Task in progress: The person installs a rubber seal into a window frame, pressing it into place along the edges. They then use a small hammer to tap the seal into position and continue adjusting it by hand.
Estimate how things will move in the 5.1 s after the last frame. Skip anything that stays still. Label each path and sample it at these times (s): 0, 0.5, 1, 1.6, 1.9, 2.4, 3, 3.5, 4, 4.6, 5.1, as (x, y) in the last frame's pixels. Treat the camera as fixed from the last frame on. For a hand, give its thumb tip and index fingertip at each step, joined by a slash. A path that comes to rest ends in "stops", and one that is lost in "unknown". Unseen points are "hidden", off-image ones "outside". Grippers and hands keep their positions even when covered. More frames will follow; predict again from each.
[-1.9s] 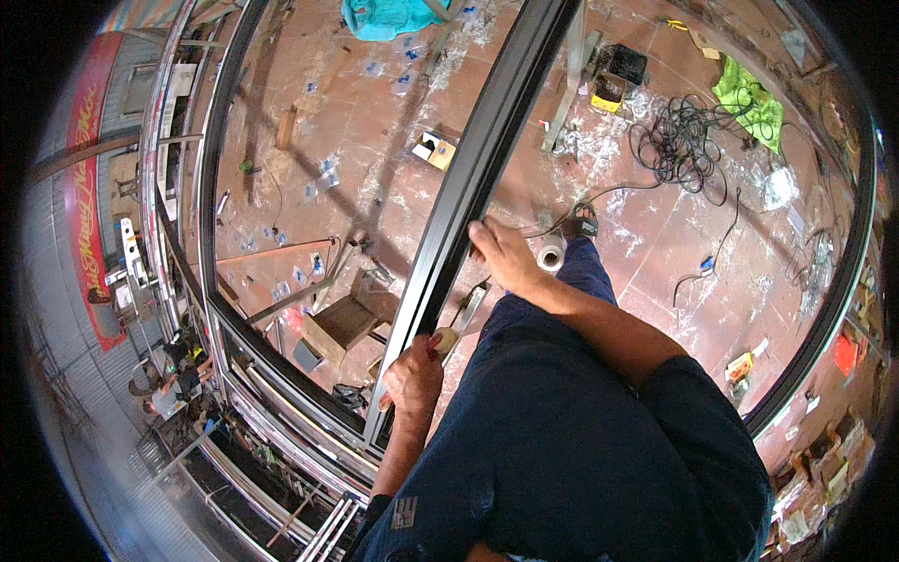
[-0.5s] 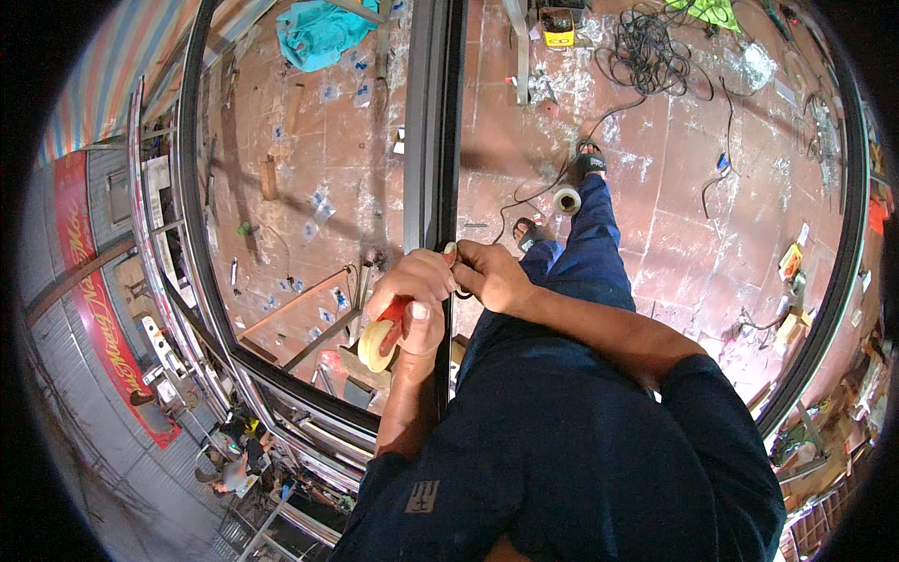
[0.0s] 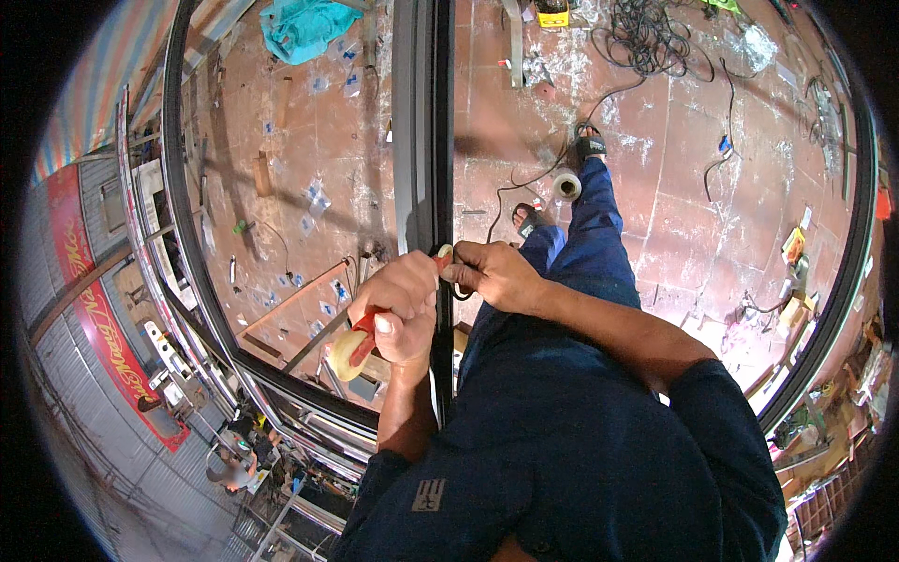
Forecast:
red seal roller with cream wheels: (382, 312) (368, 296) (360, 261) (363, 246) (368, 251) (358, 240) (360, 230) (352, 188) (355, 214) (361, 183) (355, 135)
long black rubber seal strip: (452, 278) (452, 274) (451, 268) (451, 247) (459, 213) (451, 170) (451, 135) (446, 137) (448, 201) stops
left hand: (382, 325)/(406, 314) (366, 291)/(398, 296) (357, 238)/(395, 255) (361, 229)/(400, 249) (365, 252)/(402, 258) (353, 234)/(396, 244) (361, 212)/(401, 230) (349, 164)/(392, 191) (320, 219)/(386, 217) (351, 157)/(392, 191) (342, 106)/(389, 147)
right hand: (445, 272)/(459, 272) (445, 265)/(456, 266) (445, 269)/(464, 255) (449, 249)/(463, 233) (457, 203)/(465, 218) (448, 162)/(464, 175) (449, 119)/(460, 141) (446, 127)/(463, 140) (439, 186)/(457, 198) (441, 193)/(460, 197) (442, 195)/(464, 198)

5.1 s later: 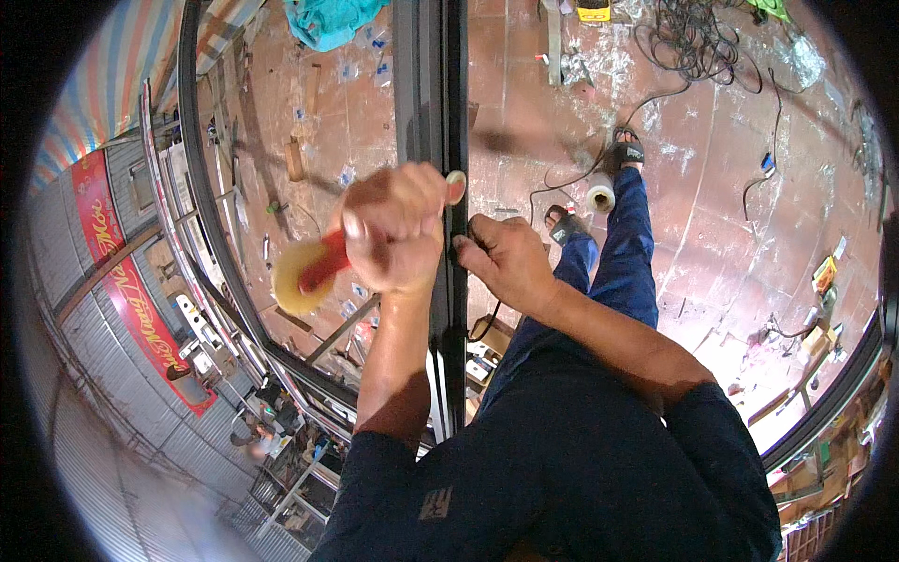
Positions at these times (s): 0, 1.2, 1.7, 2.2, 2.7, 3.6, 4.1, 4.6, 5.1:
red seal roller with cream wheels: (351, 243) (347, 243) (342, 218) (359, 252) (359, 270) (321, 177) (397, 72) (390, 83) (394, 81)
long black rubber seal strip: (461, 250) (457, 130) (458, 122) (465, 183) (460, 254) (451, 132) (456, 101) (455, 79) (453, 85)
left hand: (330, 227)/(391, 239) (315, 223)/(388, 233) (321, 198)/(391, 210) (344, 246)/(404, 247) (323, 265)/(389, 266) (380, 150)/(382, 156) (445, 83)/(382, 46) (453, 88)/(381, 56) (454, 85)/(387, 52)
right hand: (458, 248)/(481, 248) (449, 115)/(478, 150) (446, 112)/(487, 130) (476, 169)/(476, 190) (458, 263)/(479, 260) (447, 121)/(473, 135) (444, 108)/(465, 121) (455, 61)/(476, 77) (454, 67)/(477, 77)

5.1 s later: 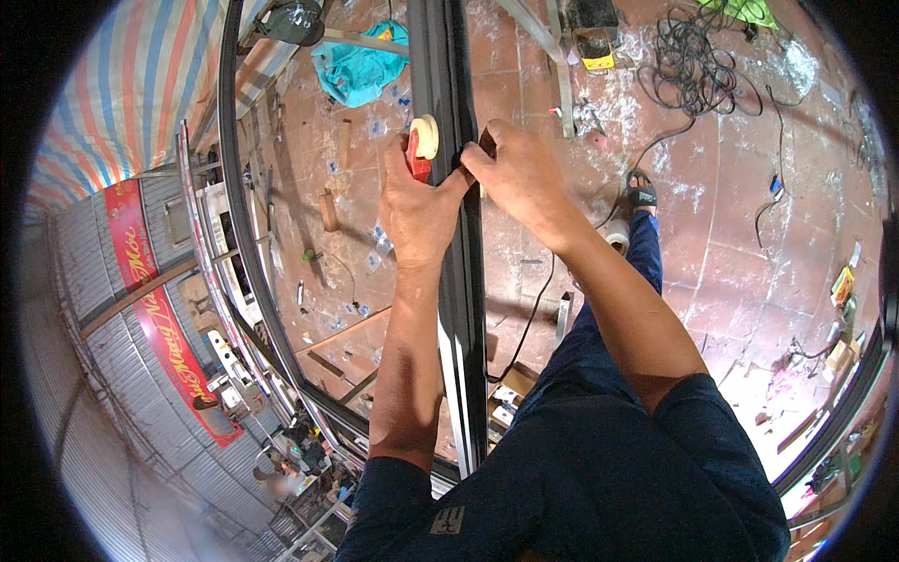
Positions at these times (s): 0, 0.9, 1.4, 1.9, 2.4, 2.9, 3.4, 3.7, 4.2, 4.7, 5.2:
red seal roller with cream wheels: (420, 162) (423, 167) (428, 156) (429, 160) (409, 185) (409, 185) (404, 187) (407, 188) (354, 237) (377, 259) (383, 233)
long black rubber seal strip: (469, 163) (470, 161) (472, 133) (473, 117) (475, 191) (473, 177) (470, 118) (468, 54) (476, 221) (472, 239) (472, 239)
left hand: (469, 165)/(412, 135) (471, 179)/(410, 146) (473, 172)/(410, 140) (474, 179)/(409, 144) (433, 158)/(416, 161) (426, 158)/(422, 172) (427, 160)/(422, 177) (427, 163)/(422, 173) (357, 207)/(368, 209) (355, 269)/(410, 256) (346, 226)/(395, 241)
right hand: (468, 148)/(489, 152) (468, 140)/(479, 157) (470, 113)/(483, 128) (458, 88)/(474, 98) (472, 185)/(487, 194) (473, 168)/(487, 184) (469, 104)/(482, 113) (460, 31)/(475, 47) (472, 215)/(489, 225) (470, 242)/(489, 233) (470, 243)/(487, 233)

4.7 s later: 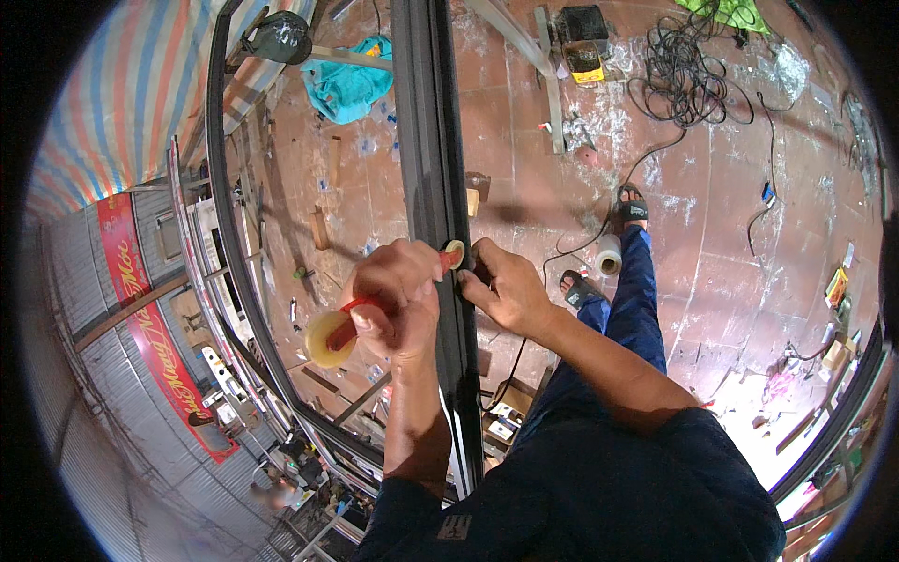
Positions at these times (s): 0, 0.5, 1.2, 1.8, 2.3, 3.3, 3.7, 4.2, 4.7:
red seal roller with cream wheels: (368, 311) (373, 283) (367, 251) (360, 199) (368, 188) (360, 139) (362, 173) (366, 196) (362, 175)
long black rubber seal strip: (464, 274) (463, 274) (464, 271) (464, 256) (462, 232) (461, 233) (459, 196) (463, 237) (461, 219)
left hand: (347, 325)/(401, 303) (336, 279)/(386, 287) (331, 230)/(382, 254) (317, 172)/(373, 201) (310, 177)/(379, 199) (294, 117)/(364, 147) (310, 159)/(380, 175) (300, 197)/(382, 204) (290, 167)/(370, 187)
right hand: (462, 277)/(480, 266) (462, 278)/(479, 266) (462, 278)/(482, 271) (465, 266)/(485, 264) (459, 237)/(478, 238) (459, 238)/(480, 241) (457, 197)/(477, 199) (460, 243)/(482, 238) (459, 224)/(483, 223)

